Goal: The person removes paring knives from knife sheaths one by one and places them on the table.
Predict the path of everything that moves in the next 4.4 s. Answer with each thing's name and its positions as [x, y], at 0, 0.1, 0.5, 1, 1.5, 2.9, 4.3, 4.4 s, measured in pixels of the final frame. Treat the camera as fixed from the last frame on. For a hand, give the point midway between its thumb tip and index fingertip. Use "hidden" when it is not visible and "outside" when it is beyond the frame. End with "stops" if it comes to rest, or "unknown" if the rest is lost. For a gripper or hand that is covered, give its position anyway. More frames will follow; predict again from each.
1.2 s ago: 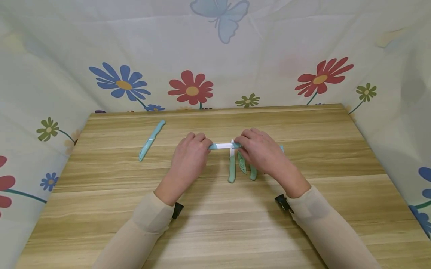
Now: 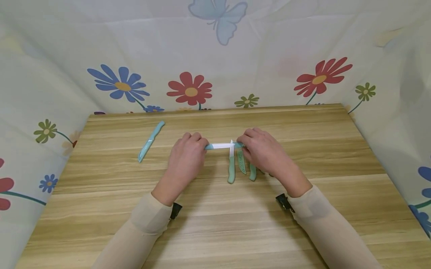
blue-handled paring knife with white blade: [209, 146] [209, 146] [207, 146] [205, 145] [204, 147] [204, 152] [211, 161] [211, 161]
blue knife sheath: [241, 145] [241, 145] [243, 144] [242, 143] [240, 143] [223, 156] [221, 172] [221, 172]
left hand: [202, 147] [202, 147] [201, 147] [199, 147] [196, 148] [197, 155] [204, 169] [204, 169]
right hand: [235, 145] [236, 145] [238, 144] [237, 143] [235, 144] [216, 149] [217, 162] [217, 161]

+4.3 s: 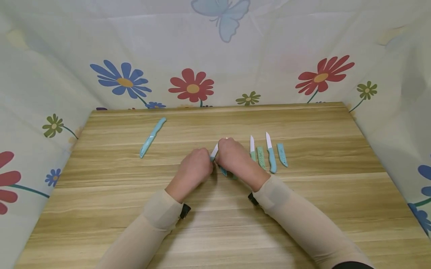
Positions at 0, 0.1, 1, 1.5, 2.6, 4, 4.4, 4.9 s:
blue-handled paring knife with white blade: [212, 157] [212, 157] [214, 158] [218, 146] stops
blue-handled paring knife with white blade: [154, 133] [154, 133] [154, 133] [154, 133] [154, 133] [163, 122] [162, 122] [158, 140]
blue knife sheath: [145, 147] [145, 147] [145, 147] [145, 147] hidden hidden hidden [155, 153]
left hand: [205, 165] [204, 165] [208, 162] [203, 151] [176, 137] [159, 120] [158, 121] [156, 127]
right hand: [218, 159] [218, 158] [219, 158] [215, 151] [206, 150] [196, 157] [193, 158] [188, 157]

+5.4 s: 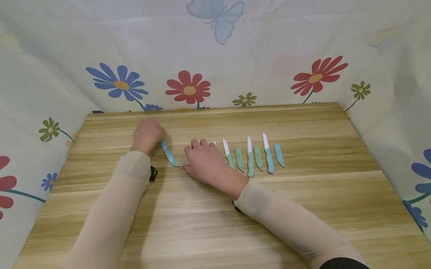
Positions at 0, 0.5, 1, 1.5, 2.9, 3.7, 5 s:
blue-handled paring knife with white blade: [162, 143] [170, 146] [171, 149] [174, 142] [201, 136] [214, 143] [214, 148]
blue knife sheath: [170, 157] [179, 160] [180, 160] [182, 153] [220, 139] [233, 141] [235, 146]
left hand: [156, 135] [161, 139] [162, 139] [164, 134] [181, 129] [192, 141] [197, 145]
right hand: [183, 161] [182, 166] [184, 166] [188, 161] [223, 142] [236, 141] [237, 148]

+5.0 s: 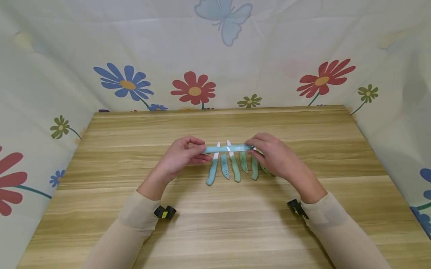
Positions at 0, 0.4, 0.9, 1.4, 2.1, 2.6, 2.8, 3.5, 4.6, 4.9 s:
left hand: [202, 145] [206, 142] [216, 147] [219, 150] [218, 150] [217, 150] stops

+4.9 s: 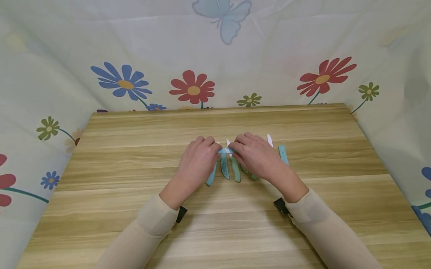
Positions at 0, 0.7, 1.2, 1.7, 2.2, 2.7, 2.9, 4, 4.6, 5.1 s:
blue-handled paring knife with white blade: [221, 151] [219, 151] [219, 151] [218, 150] [217, 150] [216, 149] [216, 149] [215, 149] stops
left hand: [215, 153] [215, 152] [214, 152] [214, 152] [213, 151] [211, 150] [211, 150] [209, 151] stops

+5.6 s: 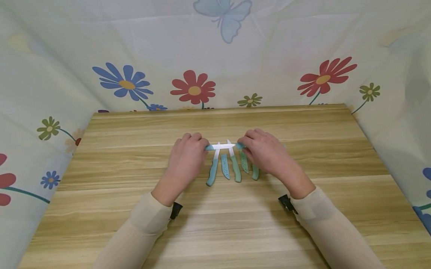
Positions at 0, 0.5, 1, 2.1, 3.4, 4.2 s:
blue-handled paring knife with white blade: [209, 147] [204, 147] [197, 146] [184, 152] [195, 160] [194, 163]
blue knife sheath: [241, 146] [241, 146] [234, 144] [209, 153] [205, 170] [206, 169]
left hand: [203, 149] [198, 148] [191, 149] [178, 156] [188, 163] [188, 158]
right hand: [236, 146] [236, 146] [227, 146] [200, 150] [202, 159] [203, 152]

